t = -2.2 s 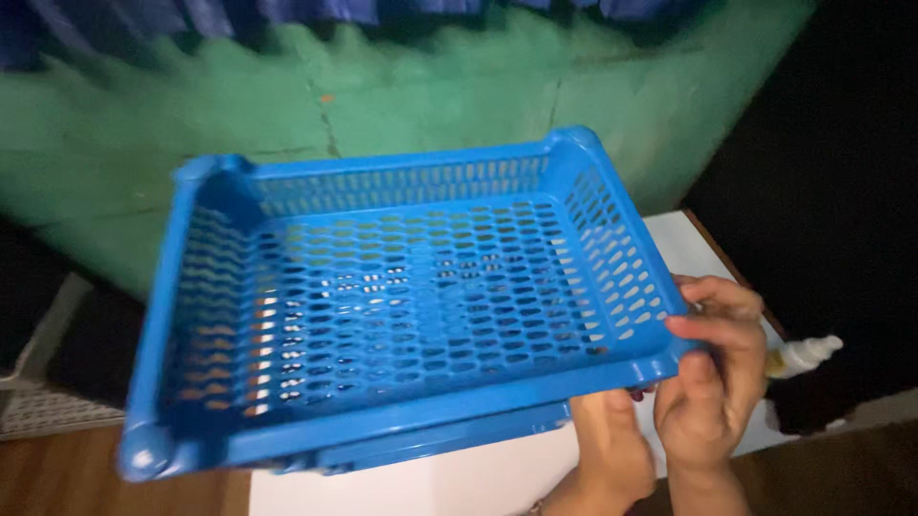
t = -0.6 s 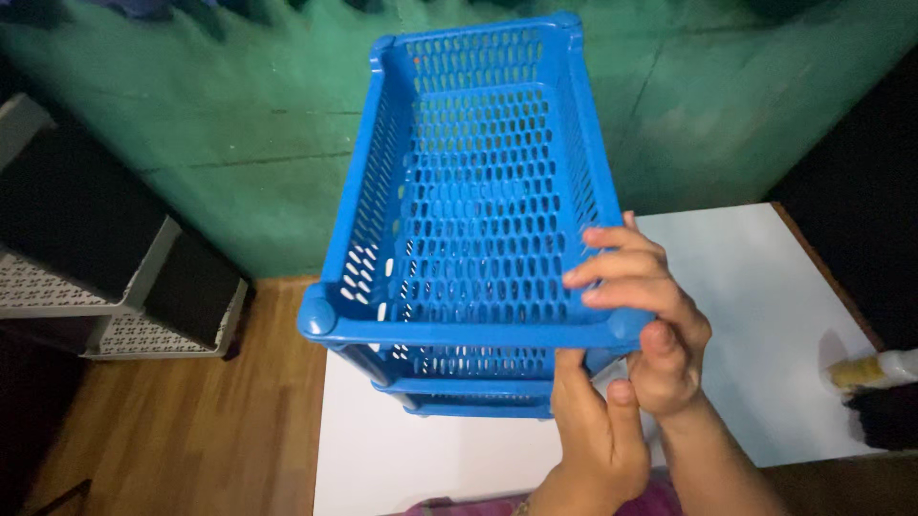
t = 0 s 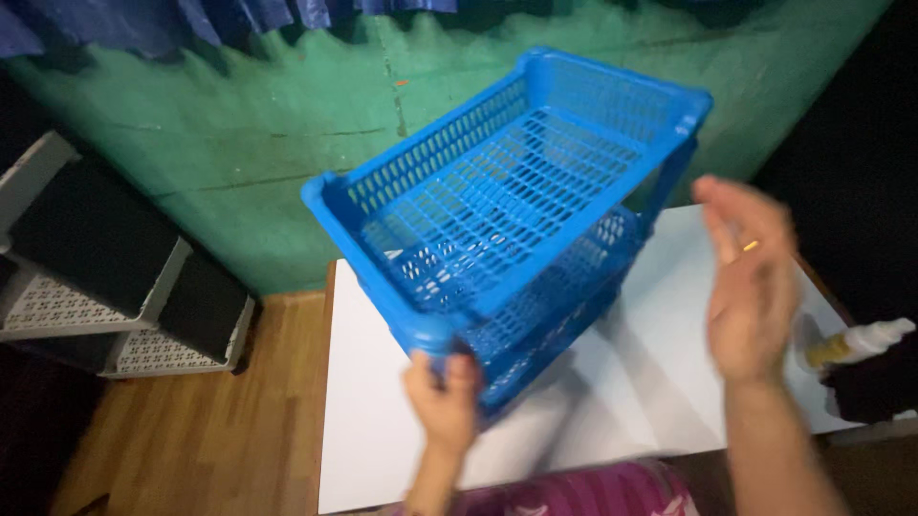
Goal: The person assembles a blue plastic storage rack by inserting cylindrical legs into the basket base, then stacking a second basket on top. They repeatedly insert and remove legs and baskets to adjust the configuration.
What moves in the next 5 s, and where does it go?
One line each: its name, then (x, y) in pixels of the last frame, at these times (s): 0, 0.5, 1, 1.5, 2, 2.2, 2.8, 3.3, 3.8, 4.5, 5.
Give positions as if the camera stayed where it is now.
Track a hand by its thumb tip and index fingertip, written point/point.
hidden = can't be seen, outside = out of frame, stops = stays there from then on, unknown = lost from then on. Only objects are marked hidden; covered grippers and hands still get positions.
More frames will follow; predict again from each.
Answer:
blue perforated plastic basket: (502, 204) (491, 184) (491, 191) (495, 191) (483, 218) (478, 229) (518, 228) (520, 192) (498, 199) (496, 205) (501, 189)
blue plastic tiered rack with legs: (509, 308) (491, 310) (487, 314) (483, 312) (479, 325) (468, 333) (476, 333) (480, 315) (492, 323) (485, 309) (498, 308)
left hand: (462, 351)/(458, 345) (384, 337)/(344, 334) (707, 284)/(689, 259) (676, 313)/(645, 284) (725, 334)/(661, 266) (728, 344)/(665, 292) (693, 382)/(661, 340) (421, 324)/(376, 286) (377, 301)/(281, 279) (339, 325)/(313, 288) (245, 198)/(276, 188)
right hand: (758, 260)/(721, 198) (748, 228)/(707, 187) (696, 257)/(692, 217) (717, 267)/(692, 231) (753, 305)/(683, 276) (768, 328)/(692, 298) (745, 133)/(691, 131) (579, 362)/(586, 312) (744, 202)/(734, 176) (741, 234)/(698, 239) (758, 101)/(713, 100)

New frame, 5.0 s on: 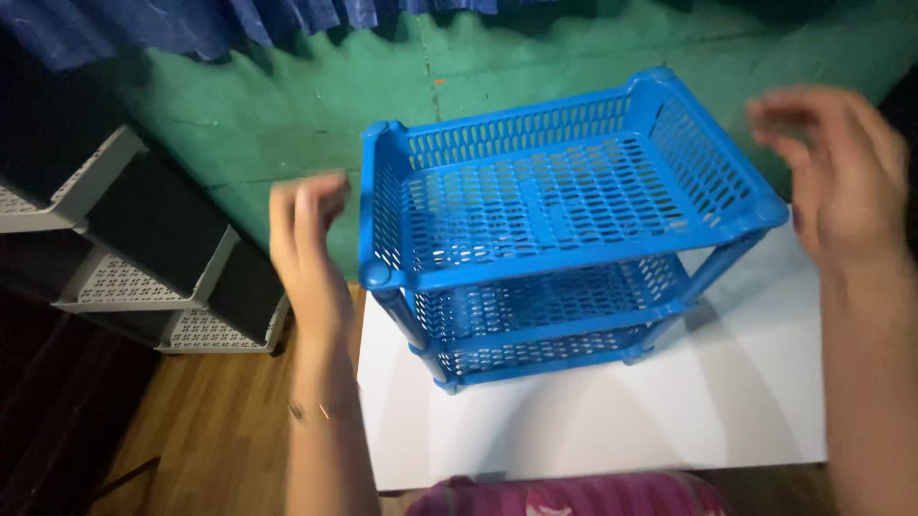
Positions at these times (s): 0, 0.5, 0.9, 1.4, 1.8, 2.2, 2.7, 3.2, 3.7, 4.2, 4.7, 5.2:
blue perforated plastic basket: (552, 193) (552, 206) (537, 193) (548, 183) (547, 174) (562, 197) (567, 210) (579, 209) (563, 212) (548, 217) (535, 206) (546, 216)
blue plastic tiered rack with legs: (545, 308) (542, 317) (537, 311) (544, 307) (542, 300) (551, 321) (556, 333) (548, 326) (538, 331) (522, 338) (529, 326) (548, 319)
left hand: (317, 197)/(341, 189) (404, 144)/(399, 140) (304, 222)/(343, 193) (408, 351)/(421, 323) (407, 340)/(442, 337) (399, 358)/(444, 367) (399, 365)/(444, 372) (375, 339)/(379, 324) (408, 312)/(370, 287) (459, 334)/(391, 291) (425, 312)/(371, 283) (354, 306)/(366, 272)
right hand: (822, 109)/(772, 108) (685, 76)/(661, 68) (753, 134)/(700, 127) (704, 313)/(665, 289) (692, 309)/(660, 287) (710, 333)/(668, 315) (710, 340)/(670, 325) (753, 366)/(732, 344) (602, 344)/(633, 313) (547, 337)/(554, 293) (741, 298)/(747, 259) (820, 256)/(753, 254)

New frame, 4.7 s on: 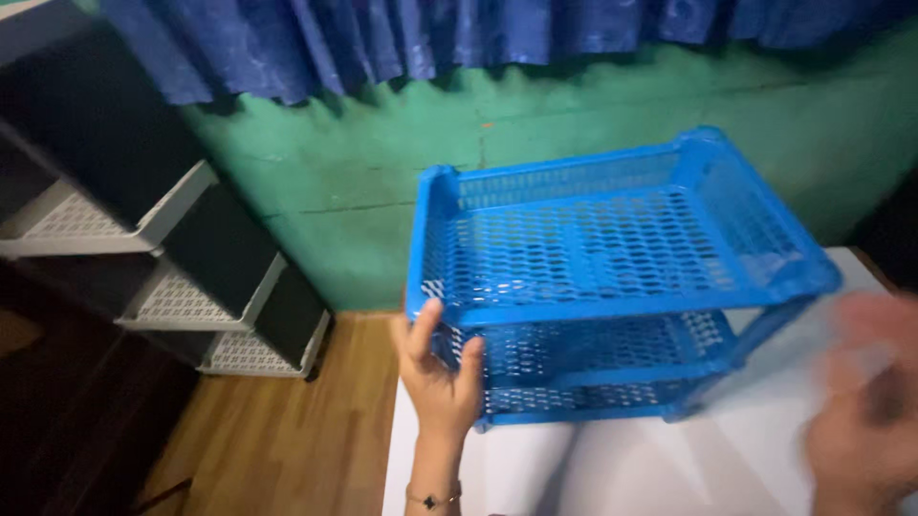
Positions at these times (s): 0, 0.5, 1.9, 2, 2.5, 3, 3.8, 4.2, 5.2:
blue perforated plastic basket: (595, 236) (611, 246) (614, 279) (614, 279) (614, 279) (614, 279) (614, 279) (614, 279) (601, 241)
blue plastic tiered rack with legs: (588, 355) (611, 351) (592, 365) stops
left hand: (482, 336)/(431, 305) (424, 328)/(429, 295) (382, 402)/(416, 337) (402, 401)/(429, 335) (410, 365)/(437, 310) (373, 382)/(410, 326) (360, 401)/(397, 338) (432, 341)/(421, 303) (462, 337)/(441, 310)
right hand: (815, 337)/(819, 297) (905, 297)/(825, 293) outside/(893, 359) outside/(868, 338) outside/(791, 316) outside/(823, 321) outside/(887, 366) (845, 458)/(753, 387) (613, 320)/(606, 292)

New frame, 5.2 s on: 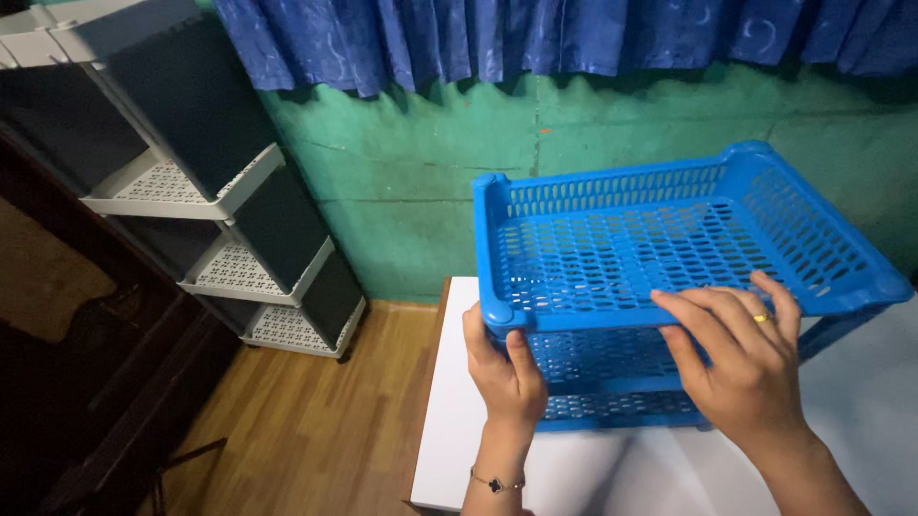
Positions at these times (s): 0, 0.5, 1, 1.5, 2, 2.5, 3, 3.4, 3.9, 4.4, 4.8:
blue perforated plastic basket: (660, 247) (663, 254) (659, 259) (636, 266) (641, 265) (639, 266) (637, 261) (630, 263) (635, 246) (629, 274) (636, 275)
left hand: (514, 325)/(494, 298) (505, 316)/(475, 289) (587, 418)/(547, 400) (867, 369)/(849, 336) (879, 355)/(874, 350) (870, 358)/(884, 363) (829, 354)/(846, 358) (706, 240)/(693, 232) (725, 216)/(709, 206) (737, 246)/(717, 230) (745, 251)/(723, 231)
right hand: (664, 326)/(660, 297) (656, 324)/(650, 304) outside outside/(903, 324) (894, 328)/(878, 318) (910, 336)/(890, 319) outside/(891, 315) (875, 191)/(838, 185) (783, 161)/(769, 168) (759, 182)/(773, 171) (771, 168)/(789, 151)

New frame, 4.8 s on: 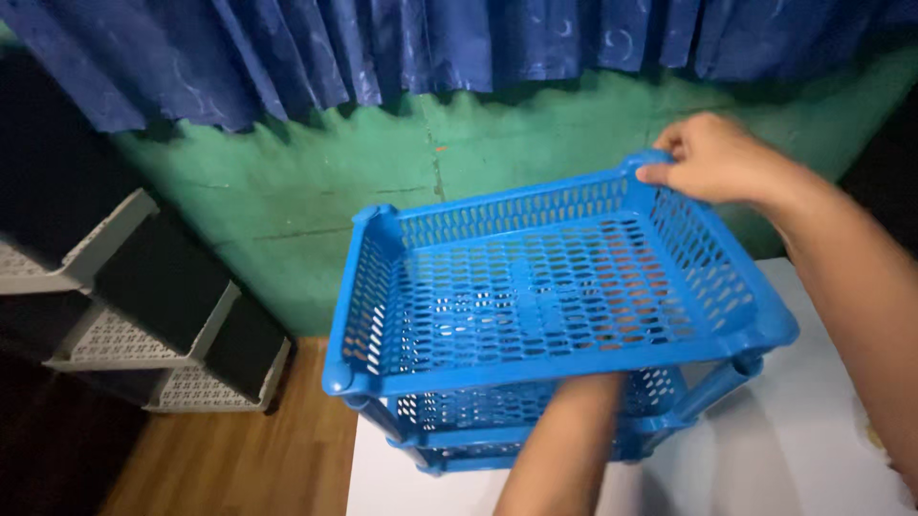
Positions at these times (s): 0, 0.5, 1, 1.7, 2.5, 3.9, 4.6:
blue perforated plastic basket: (542, 287) (552, 277) (555, 273) (538, 266) (551, 289) (527, 273) (515, 220)
left hand: (630, 256)/(611, 237) (365, 467)/(402, 467) (379, 242)/(390, 223) (368, 239)/(387, 228) (372, 424)/(338, 355) (352, 373)/(349, 360) (353, 324)/(338, 304)
right hand: (647, 168)/(662, 149) (644, 152)/(647, 120) (428, 215)/(427, 191) (378, 201)/(348, 165) unknown

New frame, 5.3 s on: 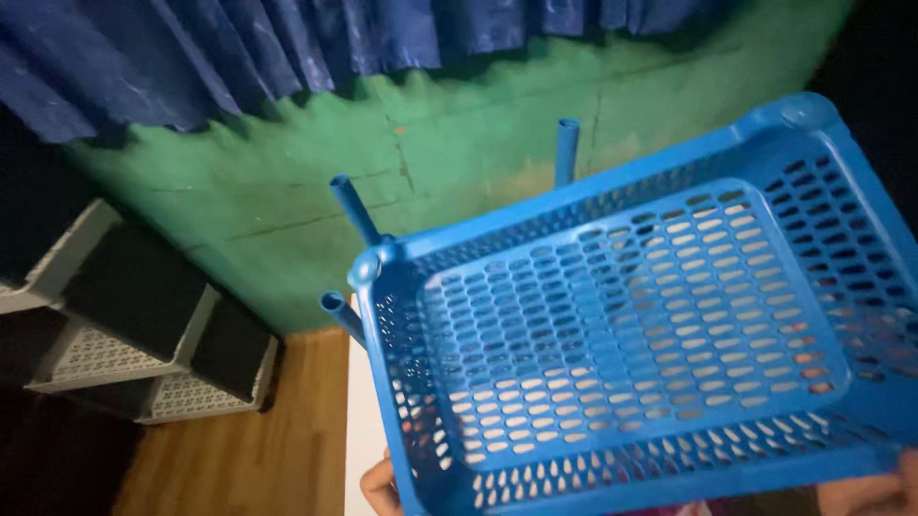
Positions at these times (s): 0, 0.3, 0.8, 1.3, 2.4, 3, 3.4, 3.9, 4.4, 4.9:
blue perforated plastic basket: (631, 330) (837, 432) outside (765, 240) (739, 252) stops
left hand: (445, 461)/(416, 447) outside/(579, 513) (822, 455)/(756, 408) (706, 309)/(672, 297) (688, 353)/(657, 343) (595, 360)/(573, 325) (592, 372)/(574, 343) (646, 368)/(617, 336) (649, 360)/(635, 337) (636, 365)/(619, 344)
right hand: (893, 374)/outside outside outside (828, 273)/(879, 253) (866, 319)/(808, 302) (645, 303)/(643, 285) (725, 314)/(648, 299) (660, 349)/(627, 317) (628, 332)/(630, 304) (626, 331)/(631, 317)

